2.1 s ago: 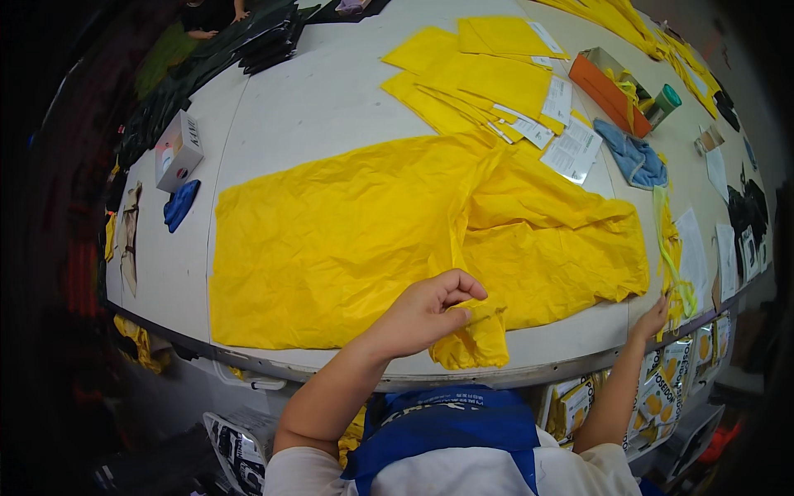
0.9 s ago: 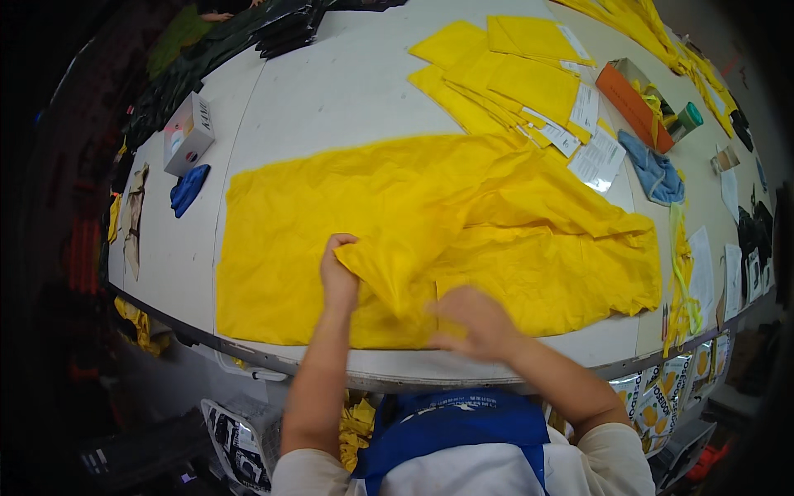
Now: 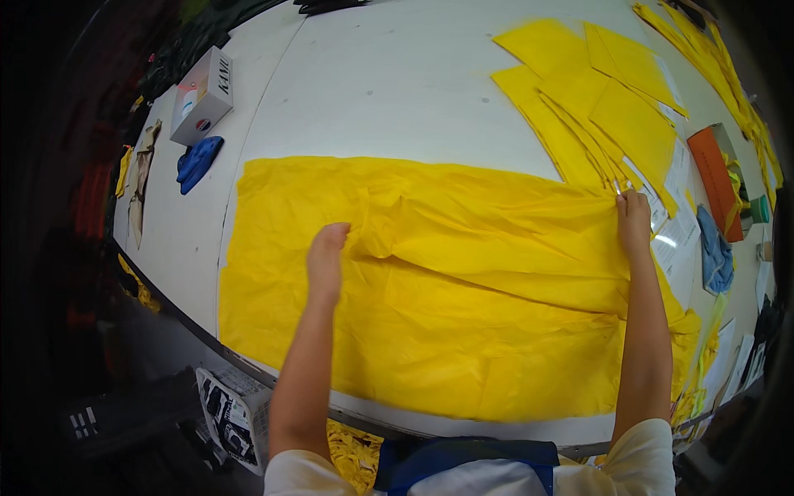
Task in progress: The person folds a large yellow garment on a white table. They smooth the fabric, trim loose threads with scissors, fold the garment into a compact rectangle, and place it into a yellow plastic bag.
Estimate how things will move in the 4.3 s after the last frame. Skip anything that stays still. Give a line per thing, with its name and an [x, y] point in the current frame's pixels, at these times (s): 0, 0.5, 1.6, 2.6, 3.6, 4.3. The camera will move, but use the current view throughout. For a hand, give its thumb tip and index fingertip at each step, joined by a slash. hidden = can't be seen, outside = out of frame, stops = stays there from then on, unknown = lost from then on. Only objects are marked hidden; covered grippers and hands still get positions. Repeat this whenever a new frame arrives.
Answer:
large yellow garment: [447, 291] [448, 286] [468, 286] [483, 361] [545, 372] [516, 366]
left hand: [352, 228]/[355, 226] [361, 194]/[357, 190] [402, 183]/[397, 157] [391, 385]/[394, 374] [498, 376]/[506, 353] [503, 375]/[506, 367]
right hand: [620, 197]/[624, 198] [622, 198]/[626, 200] [620, 201]/[624, 197] [594, 401]/[596, 401] [678, 385]/[691, 378] [534, 431]/[536, 411]

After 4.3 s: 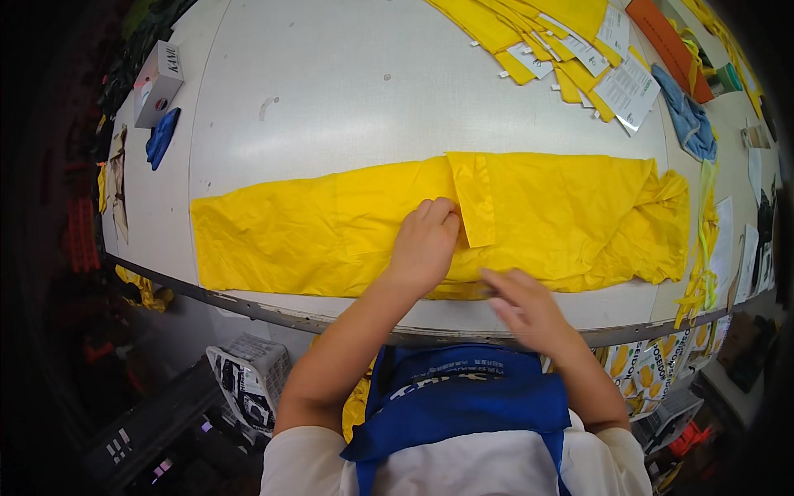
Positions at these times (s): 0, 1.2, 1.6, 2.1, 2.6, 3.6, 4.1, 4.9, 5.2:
large yellow garment: [465, 223] [480, 223] [478, 222] [476, 223] [454, 224] [353, 232] [412, 224] [474, 234] [457, 229]
pink thread snips: hidden [513, 244] [506, 246] [573, 148] [581, 121] stops
left hand: [452, 235]/[454, 226] [450, 228]/[464, 227] [442, 228]/[462, 227] [444, 219]/[460, 215] [442, 153]/[442, 146] [306, 213]/[289, 187] [395, 286]/[395, 242] [390, 286]/[387, 255] [392, 287]/[393, 251]
right hand: [504, 298]/[499, 271] [524, 259]/[525, 239] [516, 260]/[516, 242] [577, 165]/[577, 150] [555, 153]/[563, 161] [460, 290]/[459, 243] [460, 293]/[458, 242] [649, 191]/[651, 188] [649, 209]/[646, 202]

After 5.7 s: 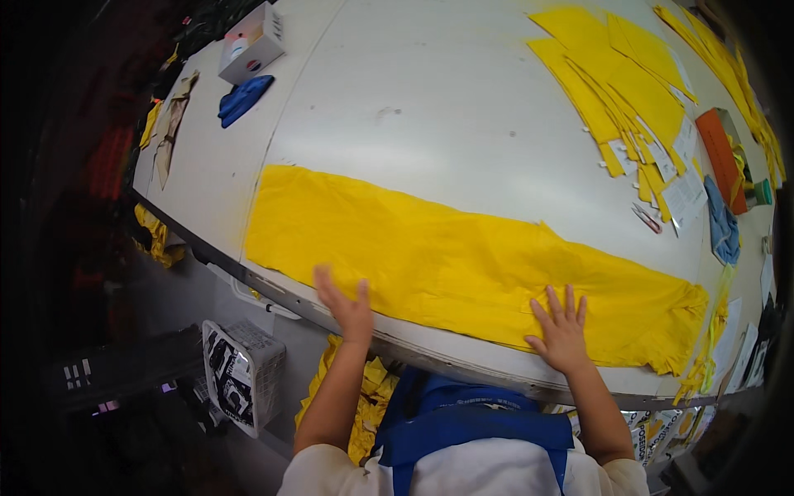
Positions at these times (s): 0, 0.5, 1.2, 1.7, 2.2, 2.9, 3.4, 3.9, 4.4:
large yellow garment: [478, 267] [472, 268] [630, 282] [626, 294] [612, 290] [607, 294] [624, 292] [614, 292] [620, 289]
left hand: [362, 282]/[341, 268] [301, 255]/[307, 247] [634, 338]/[656, 330] [567, 360]/[597, 344] [469, 327]/[480, 302] [523, 222]/[518, 216] [569, 326]/[588, 290] [556, 303]/[555, 267] [544, 284]/[549, 246]
right hand: [526, 338]/[537, 300] [463, 332]/[494, 287] [462, 343]/[470, 312] [699, 314]/[701, 311] [691, 296]/[688, 293] [692, 298]/[691, 294] [683, 283]/[702, 266] [671, 284]/[686, 266] [678, 282]/[695, 265]

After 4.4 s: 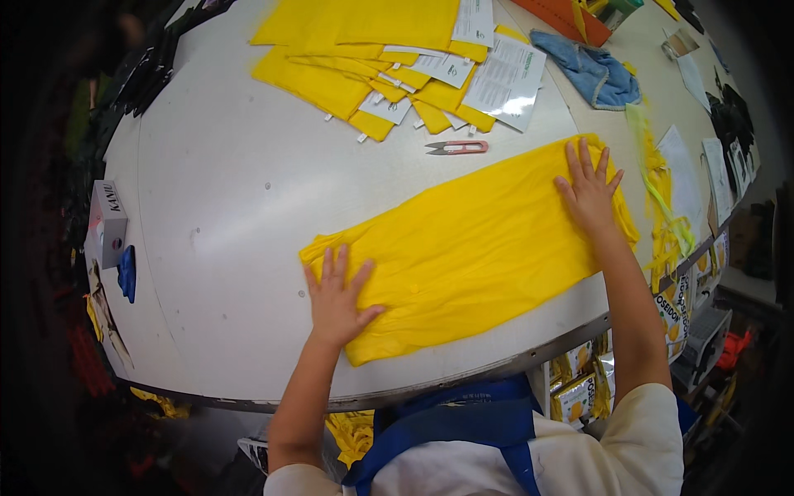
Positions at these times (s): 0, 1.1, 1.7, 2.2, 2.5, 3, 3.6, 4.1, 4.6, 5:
large yellow garment: [471, 248] [558, 214] [554, 208] [526, 222] [505, 268] [501, 272] [484, 298] [528, 245] [543, 240] [552, 240]
yellow plastic bag with label: [320, 87] [320, 87] [320, 87] [320, 87] [320, 87] [320, 87] [320, 87] [320, 87] [311, 92] [365, 261]
left hand: [376, 299]/[358, 262] [543, 262]/[531, 212] [517, 273]/[475, 234] [479, 273]/[443, 228] [396, 301]/[397, 288] [498, 321]/[474, 304] [509, 312]/[509, 303] [445, 297]/[451, 290] [353, 125]/[349, 128] [386, 329]/[383, 325]
right hand: [562, 178]/[574, 144] [496, 226]/[473, 211] [528, 246]/[522, 232] [589, 213]/[597, 197] [579, 231]/[593, 184] [545, 250]/[527, 235] [530, 358]/[538, 292] [567, 291]/[572, 229] [576, 286]/[578, 231] [575, 282]/[561, 220]

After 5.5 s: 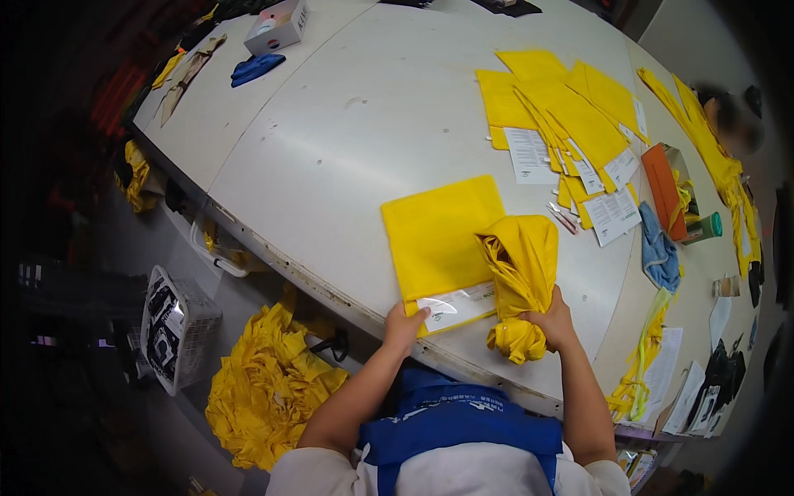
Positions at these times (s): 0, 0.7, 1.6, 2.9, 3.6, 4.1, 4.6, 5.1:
large yellow garment: [521, 283] [533, 278] hidden [473, 321] [493, 331] [498, 348] [526, 319] [527, 316]
yellow plastic bag with label: [447, 252] [450, 245] [456, 238] [447, 215] [472, 222] [481, 229] [542, 228] [553, 247]
left hand: [430, 312]/[420, 299] [453, 333]/[459, 305] [461, 316]/[461, 287] [434, 275]/[462, 254] [478, 313]/[499, 287] [523, 304]/[533, 296] [484, 285]/[478, 250] [494, 318]/[495, 306]

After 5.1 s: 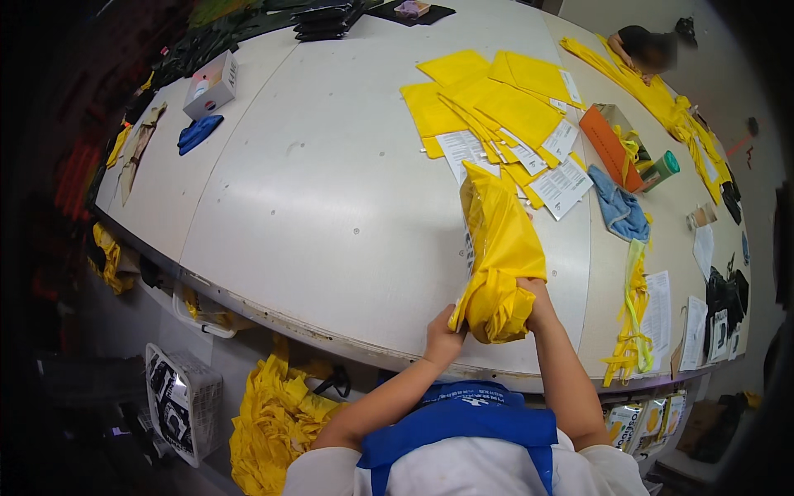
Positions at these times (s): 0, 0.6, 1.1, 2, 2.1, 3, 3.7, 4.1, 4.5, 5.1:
large yellow garment: [499, 306] [520, 304] [497, 328] [476, 350] [479, 351] [469, 351] [469, 344] [472, 349] hidden hidden
yellow plastic bag with label: [500, 236] [522, 236] [495, 261] [471, 272] [471, 272] [468, 272] [463, 274] [468, 277] [470, 280] [478, 278]
left hand: [467, 317]/[465, 305] [481, 332]/[482, 316] [483, 310]/[490, 297] [470, 339]/[475, 315] [473, 339]/[477, 317] [461, 333]/[462, 316] [453, 336]/[439, 313] [461, 353]/[443, 315] [455, 358]/[445, 318] [462, 356]/[449, 321]
right hand: [510, 273]/[506, 265] [538, 273]/[525, 262] [496, 295]/[507, 273] [470, 302]/[471, 276] [468, 302]/[470, 273] [443, 297]/[445, 264] [455, 299]/[453, 268] [458, 300]/[464, 264] unknown

